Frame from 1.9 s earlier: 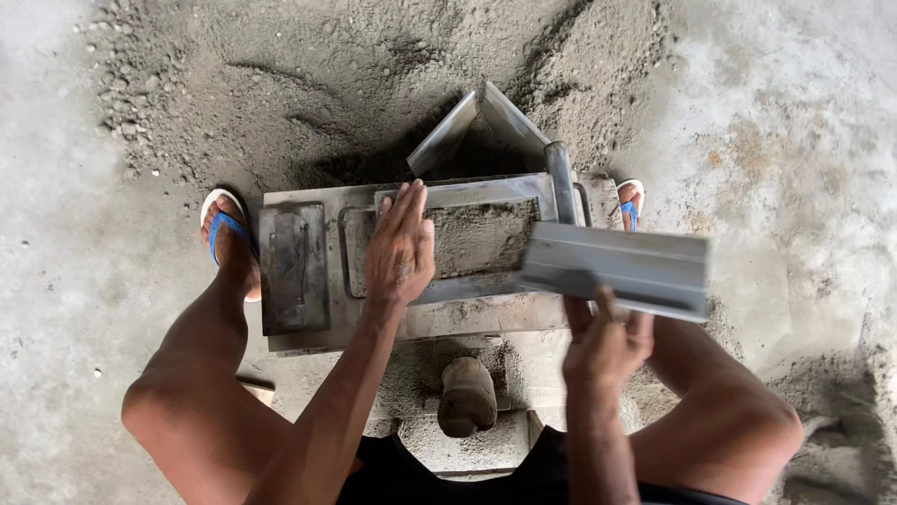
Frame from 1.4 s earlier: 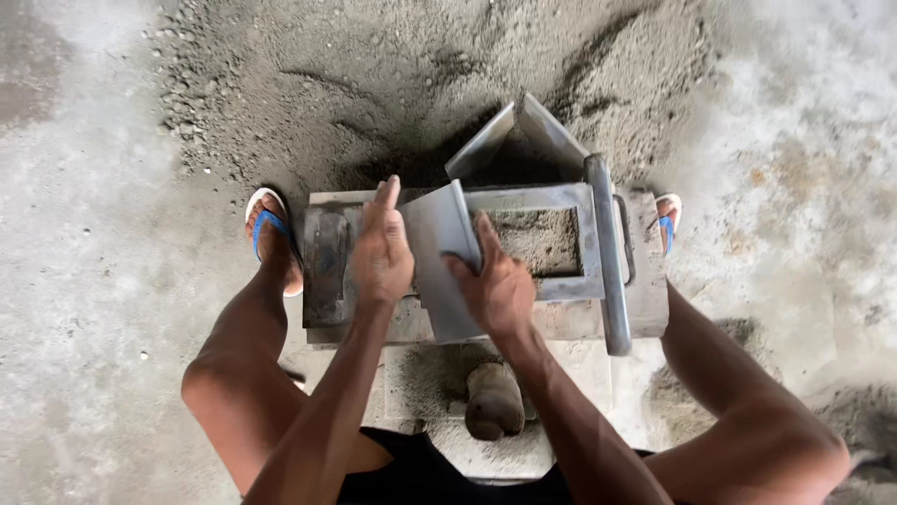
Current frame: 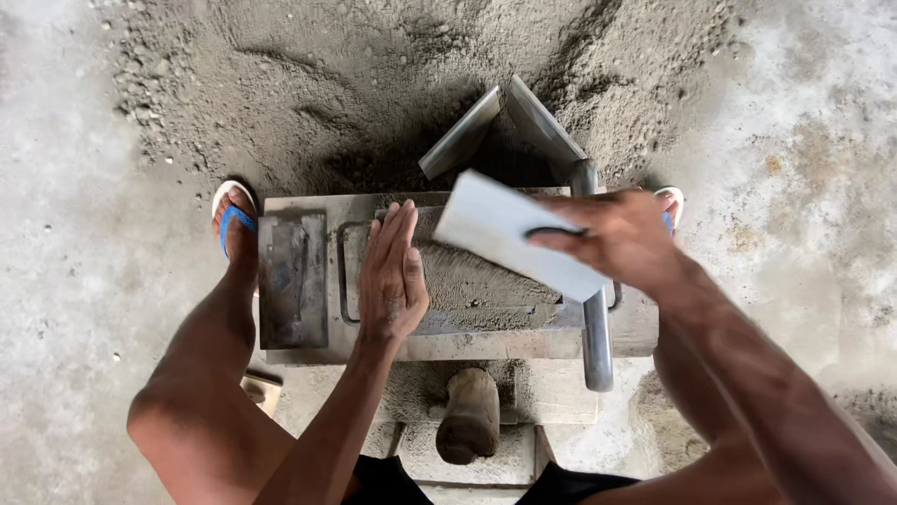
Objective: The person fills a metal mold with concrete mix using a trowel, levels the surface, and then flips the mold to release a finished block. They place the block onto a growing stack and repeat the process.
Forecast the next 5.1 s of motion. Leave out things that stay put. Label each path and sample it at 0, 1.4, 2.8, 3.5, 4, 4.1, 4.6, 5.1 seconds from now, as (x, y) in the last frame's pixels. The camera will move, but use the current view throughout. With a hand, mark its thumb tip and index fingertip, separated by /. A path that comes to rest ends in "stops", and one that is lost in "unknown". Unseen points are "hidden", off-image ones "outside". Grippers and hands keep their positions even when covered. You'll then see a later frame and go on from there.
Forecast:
flat aluminium trowel: (519, 236) (597, 239) outside (819, 479) stops
metal press lid: (293, 279) (293, 279) (293, 279) (293, 279) (293, 279) (293, 279) (293, 279) (304, 254)
left hand: (411, 254)/(416, 213) (419, 269)/(422, 226) outside (844, 375)/(836, 361) (668, 170)/(677, 163) (647, 156)/(657, 147) (493, 210)/(503, 203) (326, 279)/(266, 284)
right hand: (545, 238)/(550, 202) (597, 264)/(627, 237) outside (824, 427)/(844, 408) (649, 287)/(645, 251) (645, 244)/(638, 211) (509, 263)/(488, 243) (342, 324)/(333, 299)

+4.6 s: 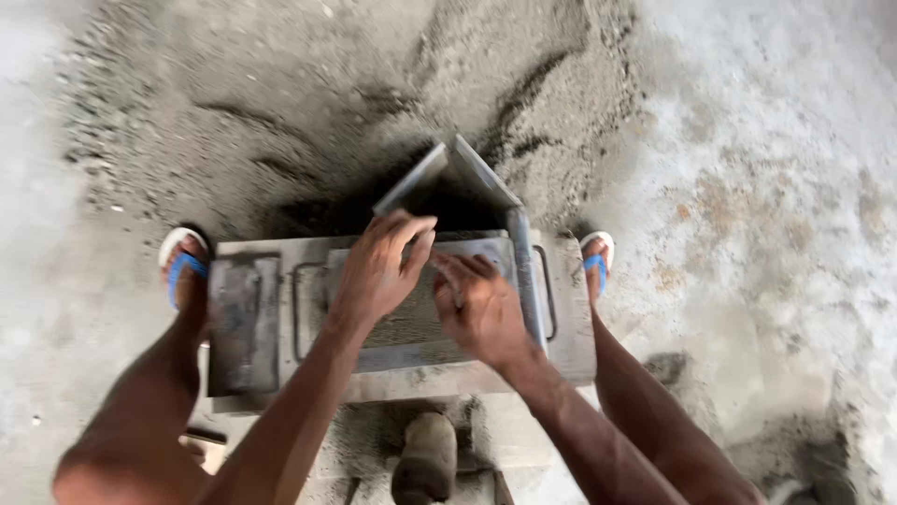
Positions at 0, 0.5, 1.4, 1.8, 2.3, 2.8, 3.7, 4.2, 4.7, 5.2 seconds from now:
metal press lid: (244, 324) (250, 292) (441, 297) (437, 293) (435, 300) (421, 279) (416, 293) (422, 289) (429, 278) (427, 289)
metal tamping bar: (527, 281) (527, 281) (532, 305) (530, 304) (546, 370) (453, 353) (458, 316) (466, 365) (453, 354) (452, 354)
left hand: (423, 236)/(432, 231) (274, 312)/(212, 320) (456, 328)/(439, 284) (459, 328)/(445, 288) (469, 330)/(453, 267) (408, 348)/(383, 270) (406, 352)/(383, 272) (408, 346)/(384, 271) (408, 344)/(384, 269) (413, 350)/(386, 270)
right hand: (439, 282)/(421, 265) (286, 346)/(278, 325) (560, 322)/(553, 322) (561, 315)/(556, 313) (541, 355)/(547, 325) (435, 315)/(436, 317) (449, 338)/(452, 319) (449, 322)/(434, 336) (429, 336)/(441, 348) (432, 329)/(439, 345)

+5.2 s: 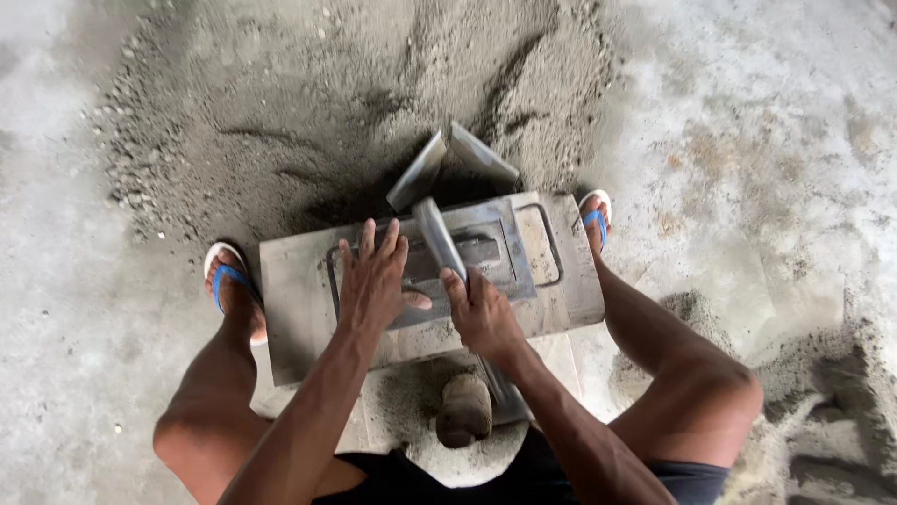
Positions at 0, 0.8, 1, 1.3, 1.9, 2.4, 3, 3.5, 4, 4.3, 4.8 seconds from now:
metal mold with handles: (446, 267) (450, 269) (449, 272) (447, 277) (433, 223) (485, 436) (471, 397) (458, 383) stops
metal press lid: (442, 264) (449, 271) (449, 271) (447, 278) (430, 220) (485, 441) (474, 435) (474, 435) (485, 440) (469, 417) (293, 287)
metal tamping bar: (469, 306) (578, 257) (566, 255) stops
left hand: (437, 311)/(404, 247) (342, 248)/(350, 280) (341, 244)/(348, 278) (339, 257)/(349, 289) (339, 181)/(342, 207) (372, 397)/(370, 430) (389, 390)/(387, 410) (388, 379)/(392, 396) (507, 475)/(491, 423) (486, 446)/(466, 401) (318, 301)/(291, 299)
right hand: (449, 284)/(458, 303) (562, 262)/(584, 258) (566, 258)/(574, 244) (534, 223)/(538, 240) (530, 188)/(529, 210) (584, 374)/(579, 395) (555, 359)/(551, 376) (577, 372)/(563, 365) (550, 460)/(549, 422) (525, 429)/(527, 386) (309, 274)/(287, 249)

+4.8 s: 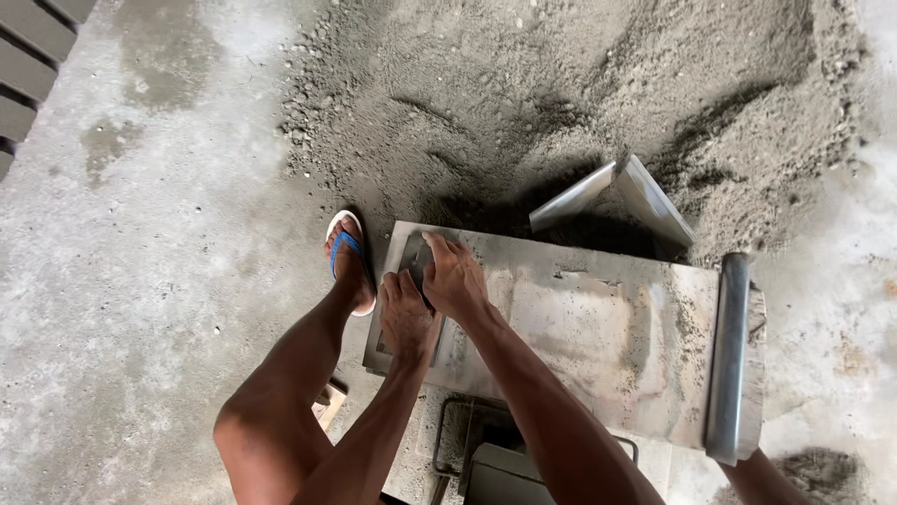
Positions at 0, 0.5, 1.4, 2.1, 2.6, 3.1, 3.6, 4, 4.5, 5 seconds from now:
concrete block: (507, 477) (507, 477) (526, 389) hidden hidden hidden outside outside outside outside
left hand: (432, 296)/(408, 284) (457, 375)/(464, 385) (391, 339)/(439, 337) unknown
right hand: (437, 269)/(425, 236) (681, 459)/(660, 446) (619, 365)/(590, 381) unknown

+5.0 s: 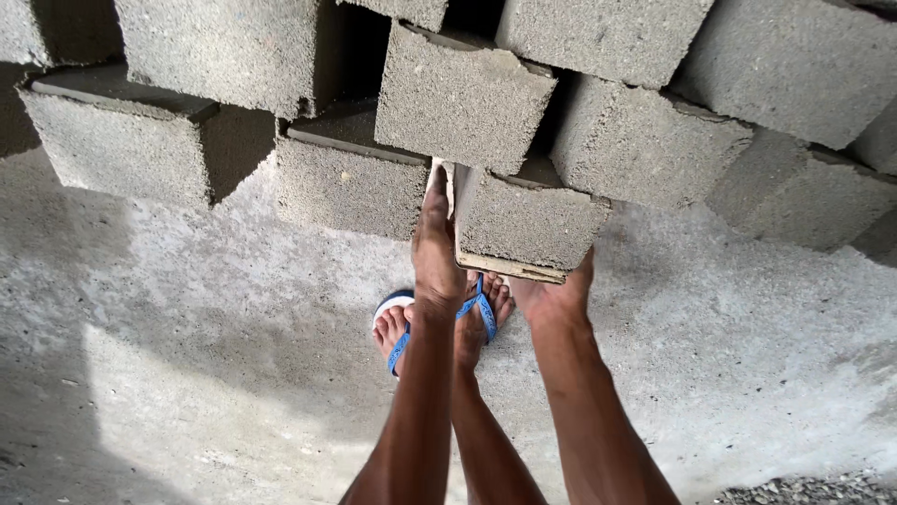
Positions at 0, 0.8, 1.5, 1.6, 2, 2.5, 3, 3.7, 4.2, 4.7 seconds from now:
black rectangular base plate: (512, 268) hidden outside outside outside outside outside outside stops

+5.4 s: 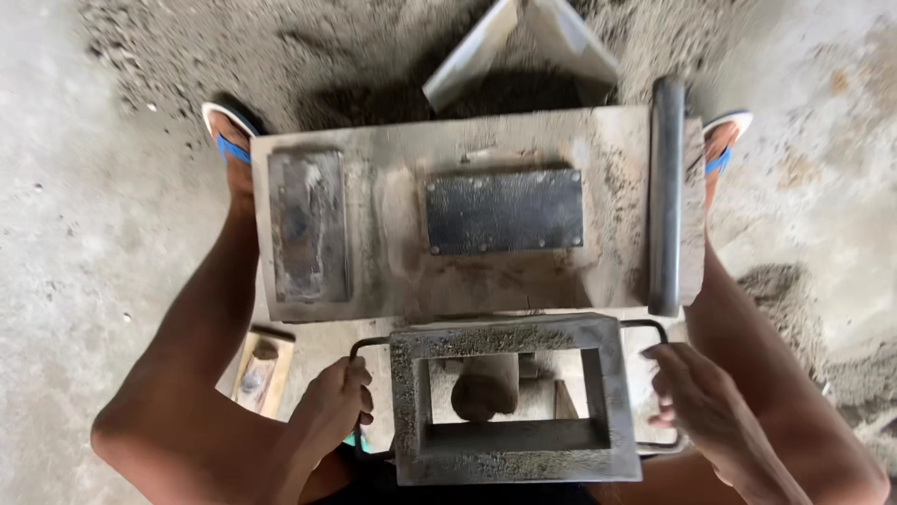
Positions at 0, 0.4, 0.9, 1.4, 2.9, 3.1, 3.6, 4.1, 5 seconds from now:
metal mold with handles: (507, 401) (509, 210) stops
metal scoop plate: (469, 53) (469, 53) outside outside outside outside outside outside (503, 154)
metal scoop plate: (575, 39) (575, 39) (579, 30) outside (550, 31) (550, 62) outside (648, 9) (509, 224)
left hand: (361, 362)/(375, 389) (336, 189)/(355, 210) (443, 33)/(427, 37) outside (406, 50)/(406, 61) (418, 63)/(422, 71) (409, 1)/(416, 24) (416, 100)/(414, 80) (427, 188)/(447, 179)
right hand: (654, 359)/(650, 381) (689, 172)/(662, 197) (620, 12)/outside outside (553, 13)/(548, 39) (545, 50)/(550, 60) (611, 35)/outside (671, 60)/(648, 92) (592, 226)/(570, 227)

